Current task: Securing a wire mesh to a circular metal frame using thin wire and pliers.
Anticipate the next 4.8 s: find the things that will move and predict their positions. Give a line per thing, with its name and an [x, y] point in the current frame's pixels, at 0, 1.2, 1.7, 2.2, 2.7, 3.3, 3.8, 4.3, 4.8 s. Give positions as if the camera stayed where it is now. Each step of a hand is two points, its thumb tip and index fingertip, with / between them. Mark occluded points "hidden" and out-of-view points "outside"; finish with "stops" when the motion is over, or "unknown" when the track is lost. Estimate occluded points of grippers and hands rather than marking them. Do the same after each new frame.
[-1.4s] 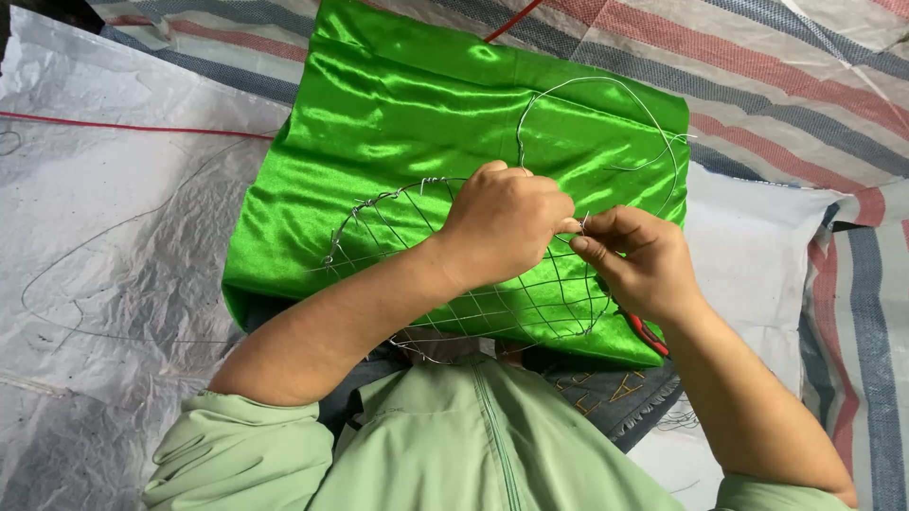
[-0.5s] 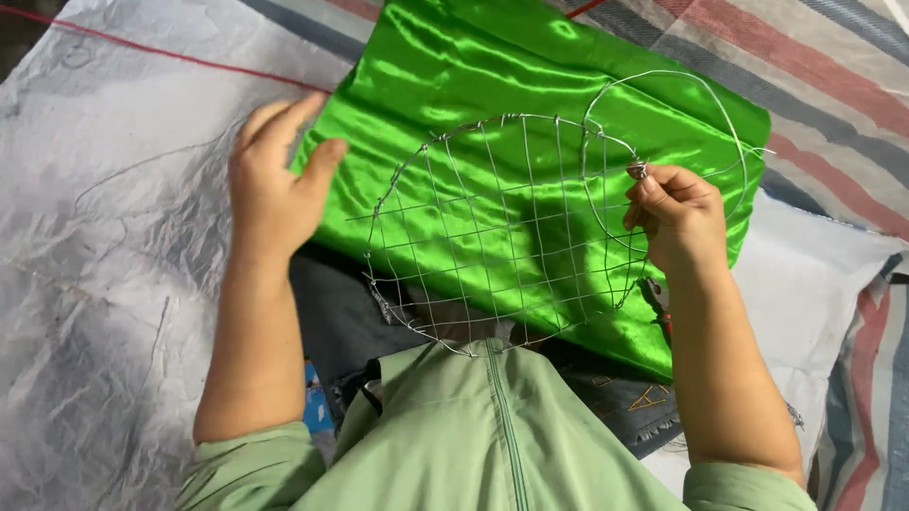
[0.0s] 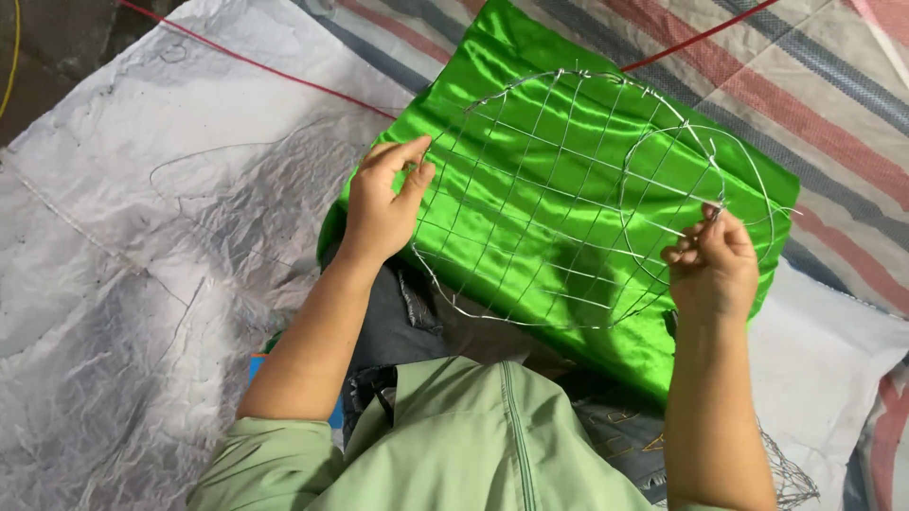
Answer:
round wire mesh frame: [565, 199] [555, 252] [543, 252] [546, 252] [551, 256] [539, 256] [532, 257] [529, 274] [534, 281]
left hand: [432, 170]/[425, 141] [605, 185]/[612, 177] [605, 191]/[599, 190] [606, 182]/[601, 199] [602, 184]/[596, 198] [603, 205]/[578, 204] [577, 222]/[564, 214] [582, 229]/[575, 214] [581, 196]/[589, 203]
right hand: [716, 216]/[710, 211] [632, 199]/[634, 189] [635, 188]/[629, 182] [635, 202]/[639, 178] [628, 194]/[615, 208] [626, 221]/[622, 203] [621, 215]/[608, 213] [624, 222]/[608, 221] [622, 218]/[607, 223]

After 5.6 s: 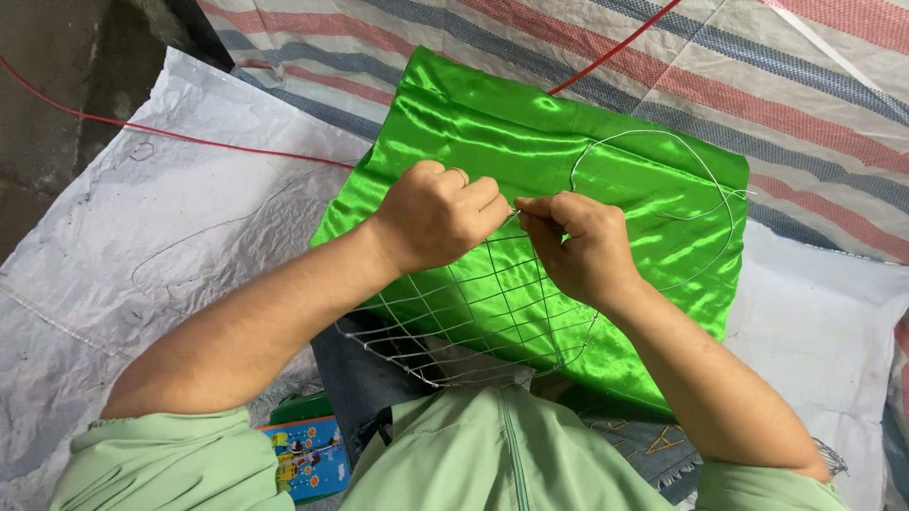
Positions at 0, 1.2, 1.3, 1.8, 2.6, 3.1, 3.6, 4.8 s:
round wire mesh frame: [466, 292] [468, 288] [468, 289] [469, 284] [468, 286] [470, 289] [462, 289] [506, 211]
left hand: [481, 190]/[482, 210] [491, 203]/[481, 220] [489, 204]/[482, 221] [491, 200]/[483, 208] [473, 195]/[472, 207] [481, 231]/[472, 226] [484, 211]/[470, 210] [370, 297]/[354, 257]
right hand: [528, 215]/[522, 210] [520, 214]/[529, 223] [514, 212]/[532, 223] [518, 209]/[534, 219] [518, 212]/[524, 211] [516, 237]/[520, 239] [515, 218]/[515, 215] [616, 274]/[606, 263]

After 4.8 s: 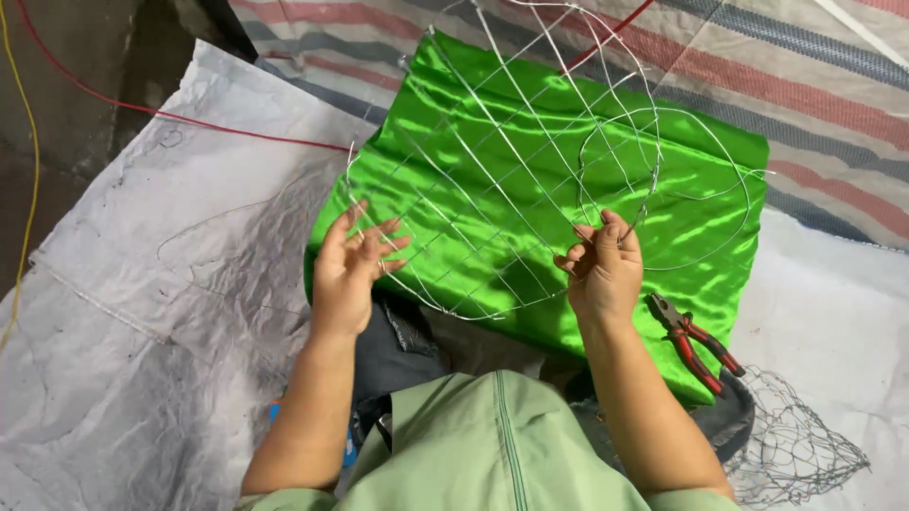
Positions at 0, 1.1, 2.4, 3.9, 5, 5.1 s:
round wire mesh frame: [504, 159] [483, 208] [486, 171] [497, 166] [487, 208] [488, 209]
red and black pliers: [685, 335] [685, 335] [581, 270] [560, 239] [553, 319] [554, 324]
left hand: [371, 237]/[360, 205] [548, 335]/[555, 266] [504, 242]/[530, 212] [493, 195]/[514, 179] [516, 251]/[524, 250] [517, 259]/[523, 257]
right hand: [619, 225]/[610, 216] [551, 300]/[553, 262] [574, 283]/[572, 255] [539, 261]/[552, 231] [532, 340]/[539, 341] [535, 347]/[537, 349]

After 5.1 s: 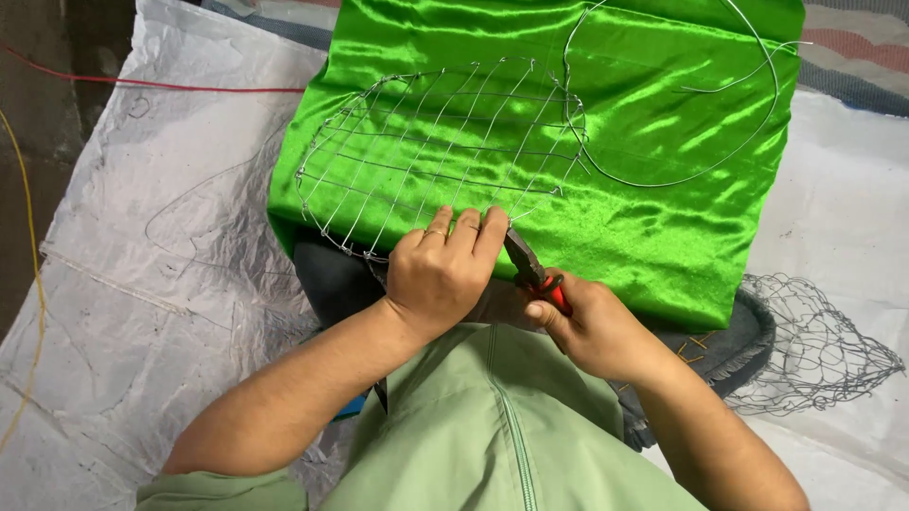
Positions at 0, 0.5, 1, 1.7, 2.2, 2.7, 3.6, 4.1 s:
round wire mesh frame: [438, 159] [424, 146] [404, 138] [413, 136] [429, 152] [447, 148] [452, 154] [446, 163]
red and black pliers: [543, 281] [624, 230] [560, 150] [570, 176] [596, 233] [591, 260] [552, 252] [547, 255]
left hand: [483, 216]/[492, 210] [444, 202]/[454, 193] [435, 173]/[431, 177] [451, 174]/[445, 185] [497, 212]/[502, 195] [498, 236]/[504, 220] [494, 244]/[507, 241] [494, 252]/[508, 245]
right hand: [527, 306]/[532, 305] [635, 204]/[654, 173] [579, 80]/[559, 77] [606, 173]/[607, 127] [593, 264]/[634, 289] [608, 293]/[641, 305] [530, 261]/[530, 269] [536, 263]/[528, 276]

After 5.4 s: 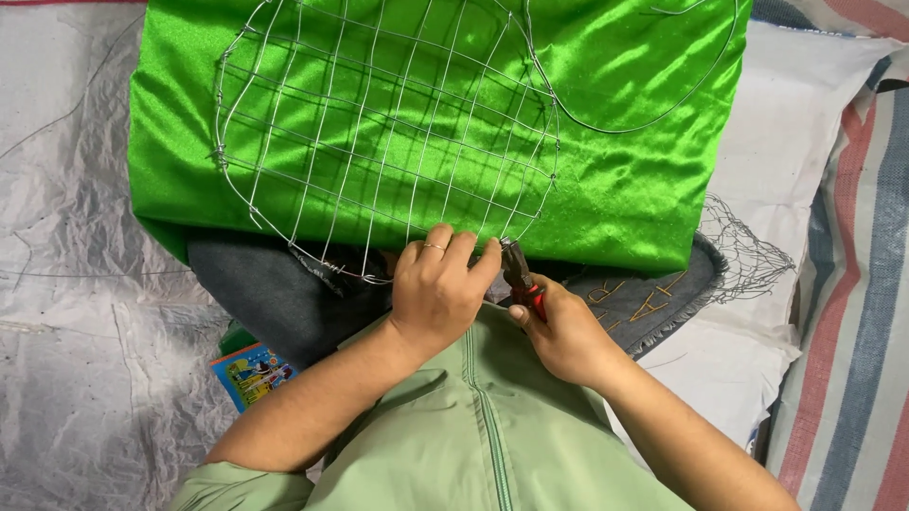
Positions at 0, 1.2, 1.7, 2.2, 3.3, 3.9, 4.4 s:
round wire mesh frame: [388, 135] [405, 129] [400, 115] [405, 81] [376, 120] [362, 116] [362, 122]
red and black pliers: [527, 290] [622, 244] [612, 210] stops
left hand: [491, 244]/[491, 244] [499, 254]/[501, 250] [505, 256]/[508, 232] [244, 208]/[232, 162] [240, 182]/[195, 154] [477, 236]/[471, 220] [460, 241]/[472, 232]
right hand: [510, 309]/[519, 281] [620, 271]/[638, 237] [512, 244]/[511, 240] [534, 215]/[531, 216] [512, 208]/[497, 207] [502, 221]/[497, 213] [494, 222]/[490, 222]

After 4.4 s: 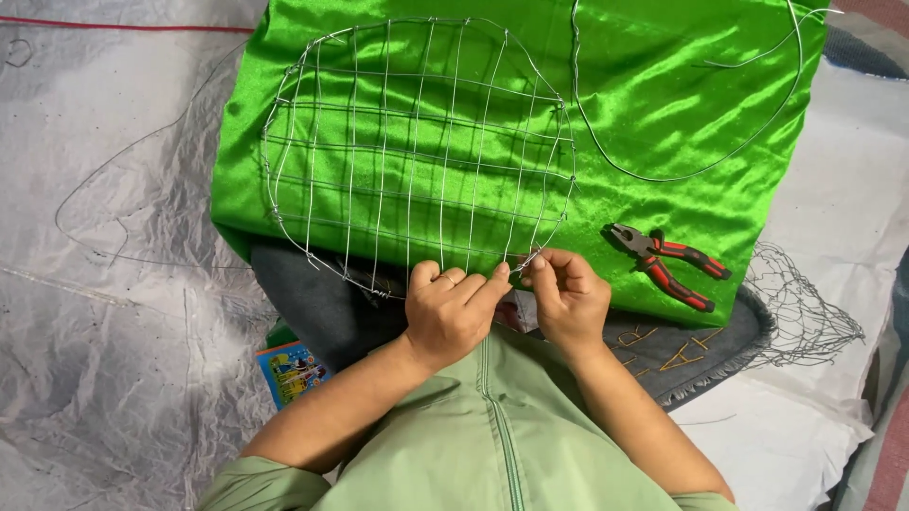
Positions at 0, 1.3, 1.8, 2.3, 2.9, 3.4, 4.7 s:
round wire mesh frame: [419, 160] [474, 96] [467, 96] [466, 86] [488, 99] [479, 132] [485, 150]
left hand: [499, 277]/[512, 268] [378, 266]/[415, 242] [375, 266]/[404, 250] [368, 253]/[393, 235] [393, 261]/[415, 244] [403, 256]/[428, 246] [388, 248]/[400, 233]
right hand: [537, 259]/[534, 259] [557, 259]/[560, 241] [563, 266]/[566, 249] [537, 281]/[522, 257] [540, 261]/[522, 255] [541, 264]/[525, 253] [596, 227]/[628, 222]

